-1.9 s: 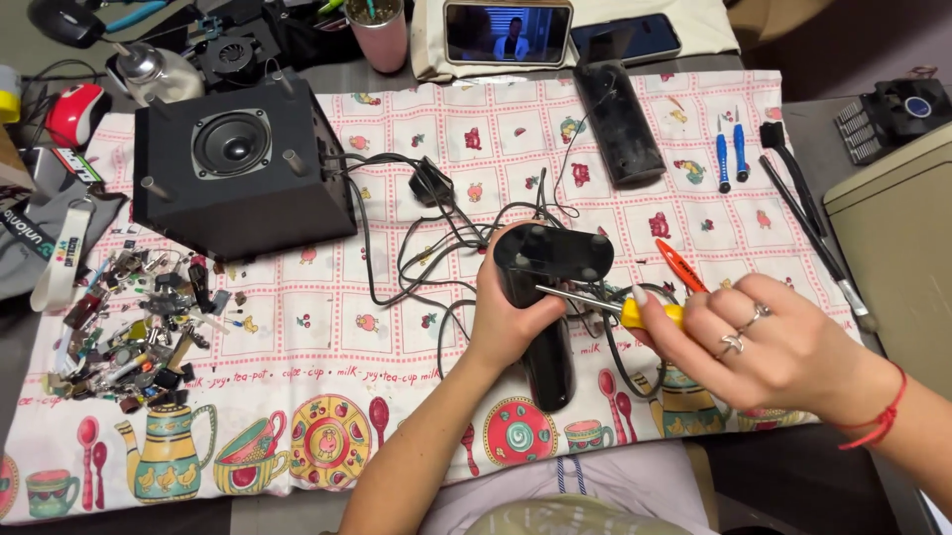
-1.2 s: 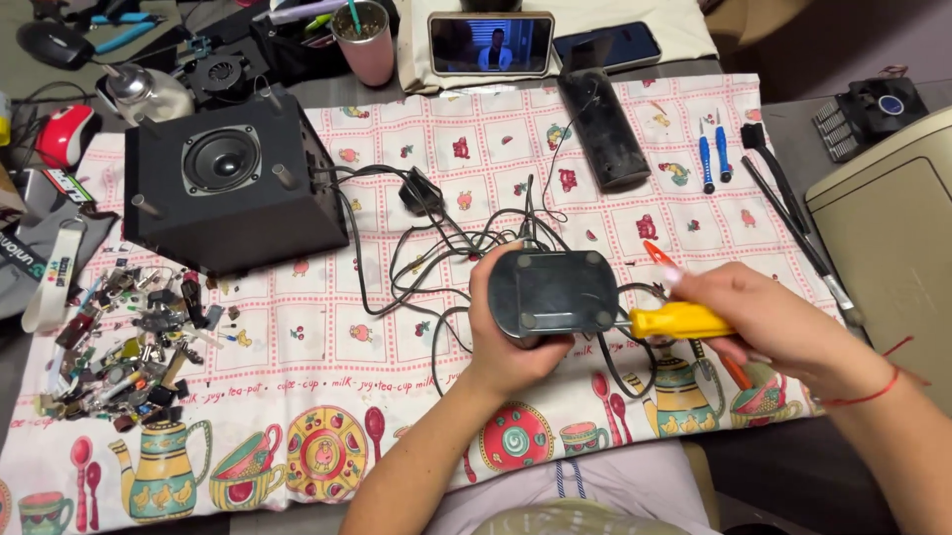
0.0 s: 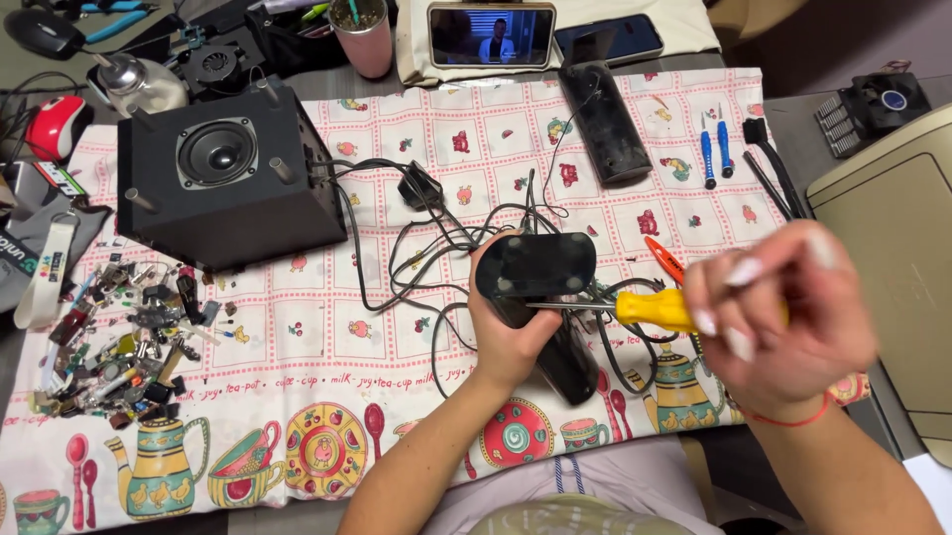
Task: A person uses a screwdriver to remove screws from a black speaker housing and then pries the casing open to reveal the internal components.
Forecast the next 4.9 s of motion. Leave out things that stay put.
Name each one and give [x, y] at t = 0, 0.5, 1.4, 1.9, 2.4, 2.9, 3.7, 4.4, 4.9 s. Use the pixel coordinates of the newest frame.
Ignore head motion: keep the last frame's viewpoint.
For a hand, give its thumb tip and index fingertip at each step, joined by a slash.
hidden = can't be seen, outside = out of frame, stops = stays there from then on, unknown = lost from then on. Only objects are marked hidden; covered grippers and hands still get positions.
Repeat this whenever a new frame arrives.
yellow-handled screwdriver: [637, 308] [643, 312] [634, 306] [643, 297] [635, 300] [633, 302] [640, 294] [634, 278] [625, 287]
left hand: [550, 307]/[517, 242] [550, 306]/[511, 236] [542, 301]/[504, 234] [547, 303]/[515, 237] [543, 298]/[511, 234] [543, 298]/[517, 238] [545, 298]/[515, 235] [541, 294]/[513, 235] [535, 293]/[507, 235]
right hand: [817, 249]/[744, 288] [679, 296]/[657, 285] [684, 280]/[652, 270] [661, 314]/[668, 288] [855, 282]/[797, 310] [770, 279]/[701, 283] [662, 305]/[658, 264] [790, 260]/[743, 294] [687, 253]/[679, 242]

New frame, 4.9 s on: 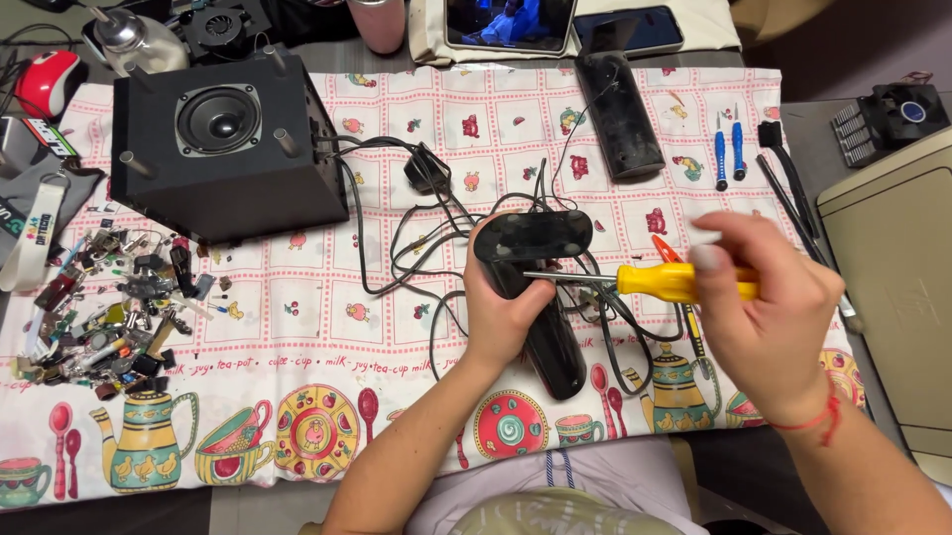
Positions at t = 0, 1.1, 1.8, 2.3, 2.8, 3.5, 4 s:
yellow-handled screwdriver: [638, 279] [634, 290] [635, 293] [656, 294] [652, 347] [590, 411] [607, 410]
black speaker housing shell with oval base: [537, 294] [535, 295] [539, 300] [539, 303] [531, 311] [522, 317] [526, 319]
left hand: [543, 281]/[517, 222] [540, 279]/[514, 218] [545, 286]/[525, 224] [549, 283]/[529, 219] [466, 269]/[530, 213] [434, 229]/[527, 211] [437, 230]/[526, 212]
right hand: [705, 247]/[695, 236] [662, 283]/[646, 272] [669, 269]/[665, 262] [668, 282]/[687, 266] [641, 366]/[647, 356] [604, 396]/[592, 384] [616, 399]/[602, 387]

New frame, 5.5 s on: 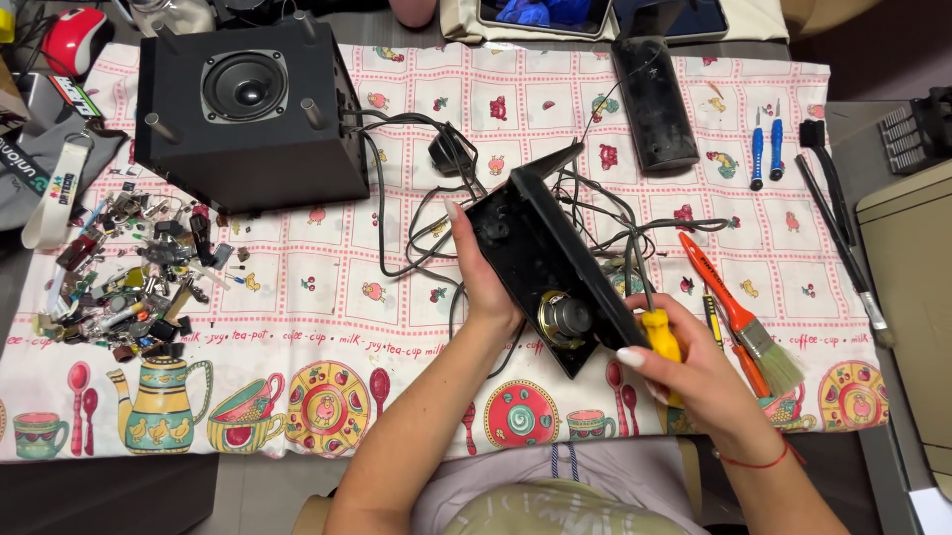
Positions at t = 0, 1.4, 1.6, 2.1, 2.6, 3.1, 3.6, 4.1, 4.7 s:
yellow-handled screwdriver: [656, 327] [675, 326] [678, 320] [678, 313] [675, 319] [677, 329] [682, 334] [678, 343] [654, 305]
black speaker housing shell with oval base: [573, 250] [600, 234] [605, 230] [611, 232] [607, 234] [605, 239] [611, 241] [607, 253] [587, 225]
black speaker front panel with driver: [528, 279] [523, 270] [525, 271] [530, 274] [530, 274] [530, 273] [528, 277] [530, 286] [525, 260]
left hand: [448, 206]/[522, 186] [453, 195]/[509, 179] [453, 196]/[507, 181] [453, 200]/[511, 183] [452, 201]/[510, 182] [452, 199]/[511, 182] [445, 199]/[512, 185] [446, 193]/[519, 193] [428, 185]/[501, 173]
right hand: [625, 355]/[623, 307] [688, 301]/[641, 285] [698, 284]/[643, 268] [702, 270]/[652, 265] [695, 275]/[644, 277] [693, 287]/[649, 290] [694, 285]/[649, 290] [689, 299]/[645, 305] [674, 254]/[627, 265]

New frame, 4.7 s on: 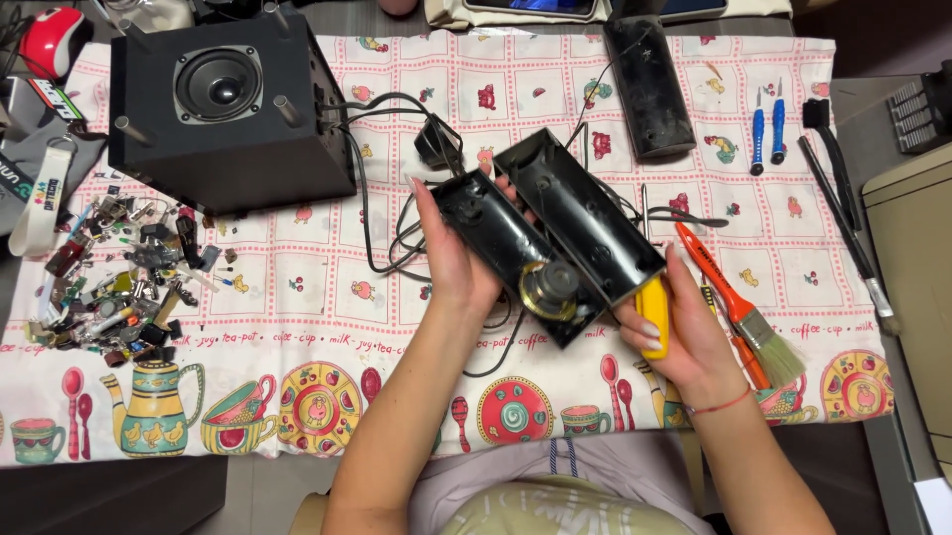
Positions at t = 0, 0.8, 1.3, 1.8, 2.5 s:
yellow-handled screwdriver: [650, 299] [617, 228] [636, 264] [664, 268] [687, 287]
black speaker housing shell with oval base: [580, 217] [540, 159] [552, 181] [559, 222] [573, 278]
black speaker front panel with driver: [516, 256] [508, 215] [509, 236] [515, 293] [524, 361]
left hand: [413, 180]/[489, 166] [400, 170]/[450, 153] [428, 186]/[463, 162] [429, 260]/[461, 213] [459, 368]/[440, 312]
right hand: [671, 245]/[622, 258] [647, 175]/[594, 202] [629, 222]/[609, 235] [634, 272]/[636, 271] [654, 296]/[672, 301]

